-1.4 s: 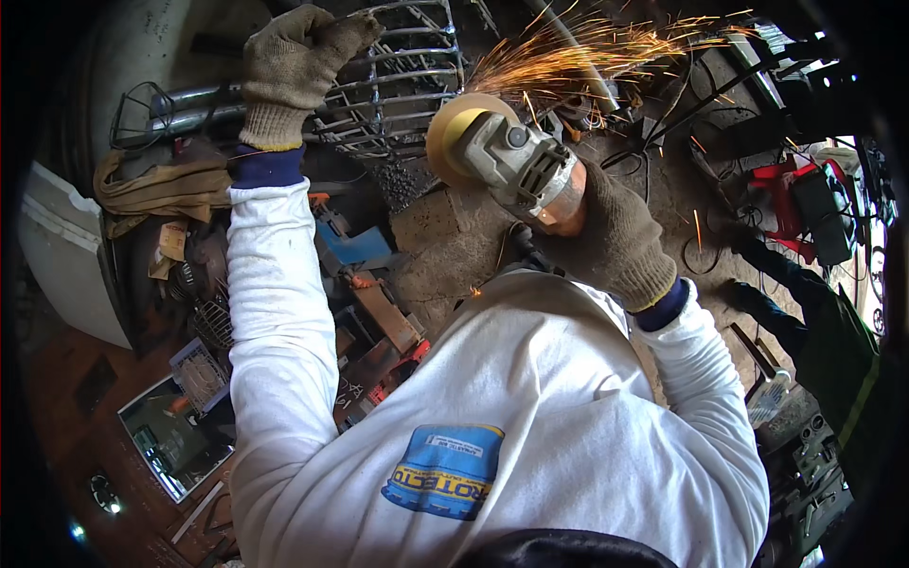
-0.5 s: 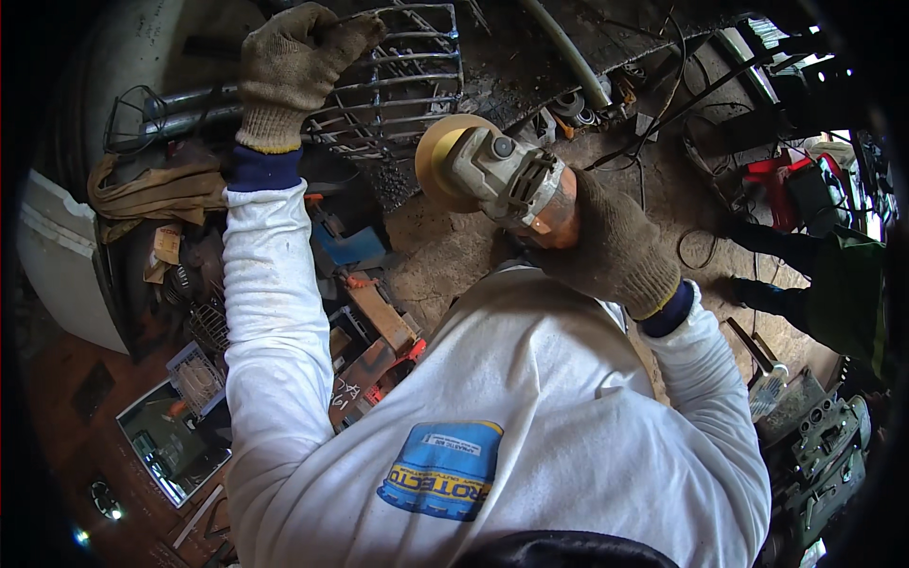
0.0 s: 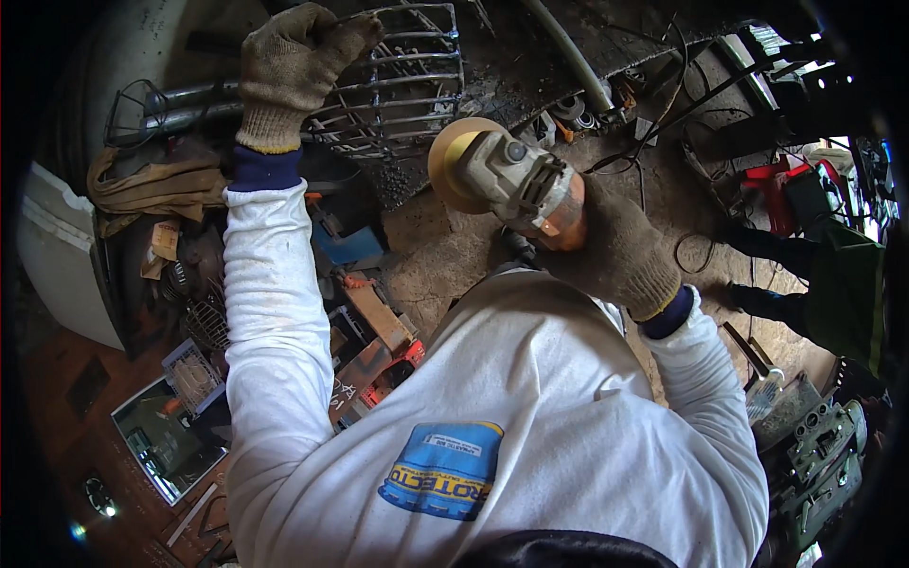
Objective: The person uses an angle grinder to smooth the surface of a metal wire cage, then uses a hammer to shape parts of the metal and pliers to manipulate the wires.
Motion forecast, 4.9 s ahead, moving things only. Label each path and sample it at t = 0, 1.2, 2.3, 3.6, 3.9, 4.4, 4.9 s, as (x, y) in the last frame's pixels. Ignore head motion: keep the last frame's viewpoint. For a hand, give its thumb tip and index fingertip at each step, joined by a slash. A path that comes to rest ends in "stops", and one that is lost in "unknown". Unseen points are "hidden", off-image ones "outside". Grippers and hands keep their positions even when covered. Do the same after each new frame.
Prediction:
orange and grey angle grinder: (511, 179) (527, 120) hidden (518, 130) (524, 127) (521, 123) (520, 117)
left hand: (370, 26)/(337, 30) (355, 18)/(348, 26) (354, 22)/(347, 30) (350, 20)/(340, 31) (352, 19)/(342, 29) (359, 17)/(350, 25) (351, 17)/(342, 29)
right hand: (538, 255)/(554, 181) (535, 205)/(563, 134) unknown

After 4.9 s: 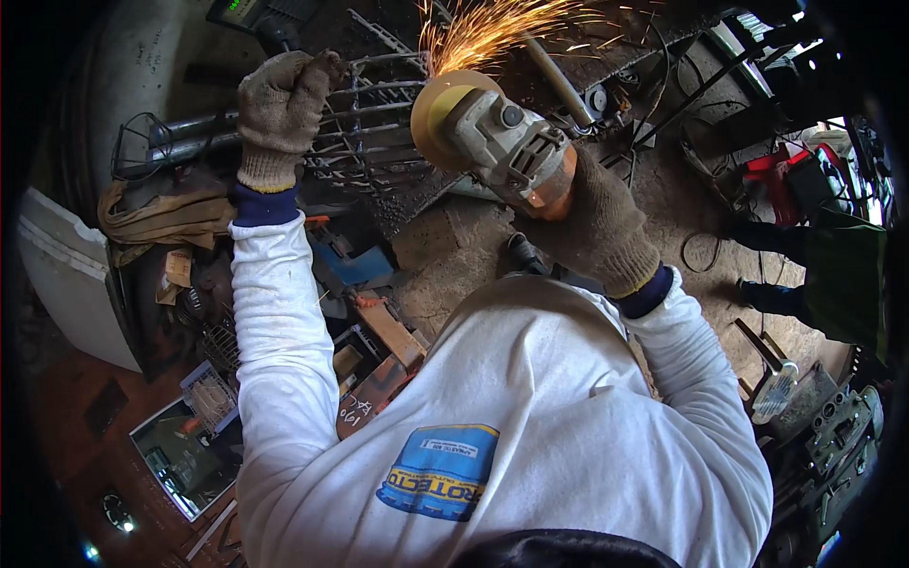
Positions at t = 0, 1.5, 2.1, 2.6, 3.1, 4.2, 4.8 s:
orange and grey angle grinder: (501, 142) (504, 141) (508, 139) (510, 139) (512, 138) (521, 169) (523, 200)
metal wire cage: (368, 122) (368, 120) (372, 117) (372, 119) (381, 121) (383, 135) (381, 166)
left hand: (330, 60)/(325, 70) (331, 59)/(323, 64) (333, 56)/(327, 64) (335, 55)/(330, 65) (350, 54)/(344, 63) (361, 76)/(346, 87) (357, 130)/(338, 144)
right hand: (521, 221)/(548, 146) (524, 219)/(548, 142) (526, 217)/(550, 145) (528, 216)/(554, 136) (529, 219)/(560, 140) (539, 257)/(557, 182) (545, 301)/(561, 201)

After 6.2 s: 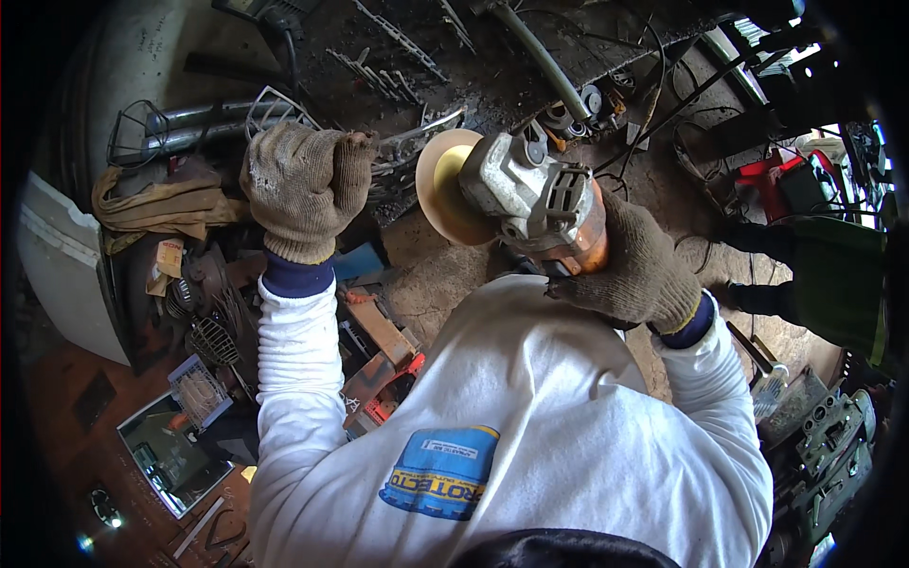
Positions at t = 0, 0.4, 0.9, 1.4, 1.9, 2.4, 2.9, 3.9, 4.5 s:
orange and grey angle grinder: (521, 195) (523, 190) (519, 191) (507, 187) (491, 143) stops
metal wire cage: (384, 153) (383, 150) (373, 147) (362, 136) (353, 123) (351, 114) stops
left hand: (354, 141)/(342, 134) (352, 131)/(341, 130) (341, 123)/(327, 128) (333, 105)/(314, 121) (310, 85)/(298, 98) (309, 72)/(301, 90) (292, 74)/(288, 86) (286, 80)/(289, 100) (293, 75)/(290, 93)
right hand: (557, 295)/(562, 201) (558, 290)/(561, 199) (555, 288)/(560, 191) (545, 276)/(548, 184) (512, 226)/(528, 148) (504, 220)/(521, 146) (500, 212)/(520, 141) (502, 216)/(523, 142) (502, 220)/(522, 142)

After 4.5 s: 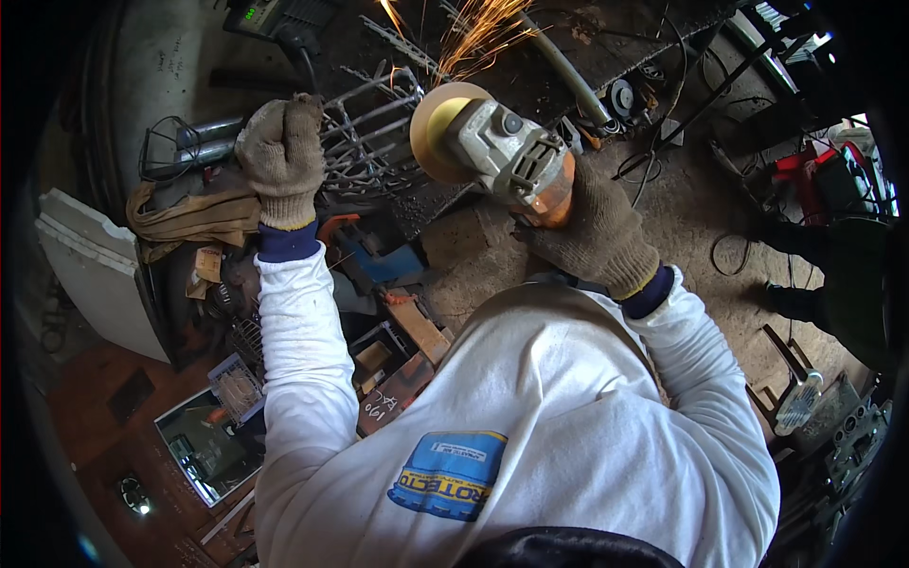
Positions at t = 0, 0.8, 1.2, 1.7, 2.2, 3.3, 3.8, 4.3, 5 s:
orange and grey angle grinder: (503, 152) (501, 141) (504, 142) (486, 147) (485, 142) (486, 141) (489, 146) (481, 142) (494, 145)
left hand: (305, 99)/(306, 115) (309, 87)/(313, 105) (309, 89)/(313, 106) (286, 104)/(298, 112) (288, 105)/(297, 112) (282, 108)/(292, 113) (285, 107)/(294, 109) (293, 102)/(298, 103) (296, 99)/(303, 100)
right hand: (523, 232)/(541, 151) (521, 220)/(542, 142) (523, 222)/(543, 145) (508, 227)/(522, 147) (504, 223)/(521, 148) (511, 224)/(523, 138) (516, 225)/(529, 140) (514, 224)/(530, 138) (522, 224)/(537, 142)

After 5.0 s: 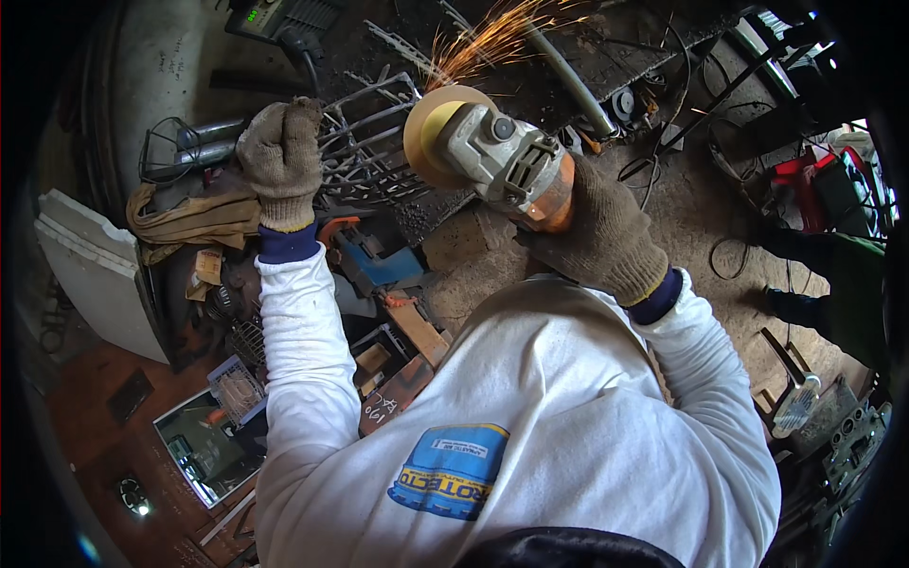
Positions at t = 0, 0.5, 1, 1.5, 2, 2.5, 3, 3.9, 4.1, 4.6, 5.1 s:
orange and grey angle grinder: (497, 156) (497, 156) (508, 162) (536, 173) (546, 181) (540, 187) (538, 188) (540, 189) (542, 185) (552, 194) (552, 186)
metal wire cage: (362, 138) (362, 137) (376, 135) (403, 142) (409, 157) (404, 164) (407, 168) (407, 167) (407, 163) stops
left hand: (298, 108)/(304, 108) (299, 107)/(305, 108) (319, 89)/(318, 113) (372, 86)/(350, 111) (372, 98)/(355, 119) (374, 105)/(358, 122) (374, 110)/(361, 118) (385, 102)/(375, 112) (383, 99)/(373, 107) (389, 93)/(383, 94) (390, 95)/(383, 98)
right hand: (525, 236)/(541, 153) (527, 234)/(541, 153) (536, 241)/(554, 161) (554, 255)/(584, 173) (578, 267)/(589, 179) (576, 271)/(583, 177) (578, 279)/(581, 183) (586, 276)/(588, 179) (582, 269)/(585, 174) (594, 282)/(592, 185) (597, 273)/(595, 181)

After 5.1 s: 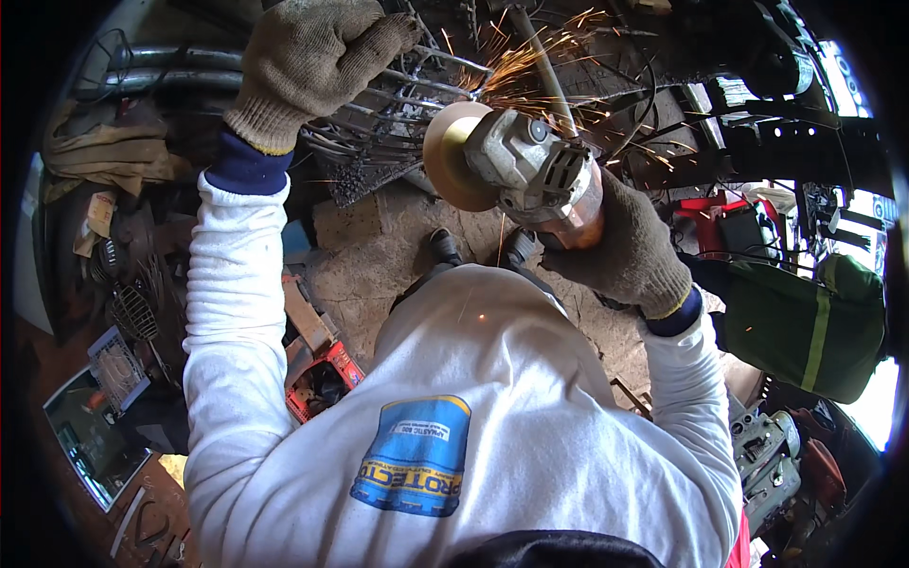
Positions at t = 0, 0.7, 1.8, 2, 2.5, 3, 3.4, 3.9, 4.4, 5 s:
metal wire cage: (398, 108) (401, 105) (400, 107) (399, 106) (400, 103) (401, 104) (400, 103) (399, 86) (408, 86) (395, 94)
left hand: (408, 30)/(392, 33) (415, 31)/(398, 32) (415, 31)/(395, 34) (418, 28)/(397, 32) (424, 27)/(395, 33) (427, 31)/(394, 38) (424, 23)/(390, 35) outside/(383, 15) (446, 1)/(381, 21) (446, 2)/(395, 29)
right hand: (549, 258)/(561, 173) (548, 254)/(561, 171) (546, 267)/(556, 178) (546, 264)/(561, 172) (545, 258)/(560, 172) (546, 258)/(555, 172) (551, 265)/(562, 179) (555, 253)/(566, 180) (544, 240)/(560, 160) (539, 242)/(552, 159)

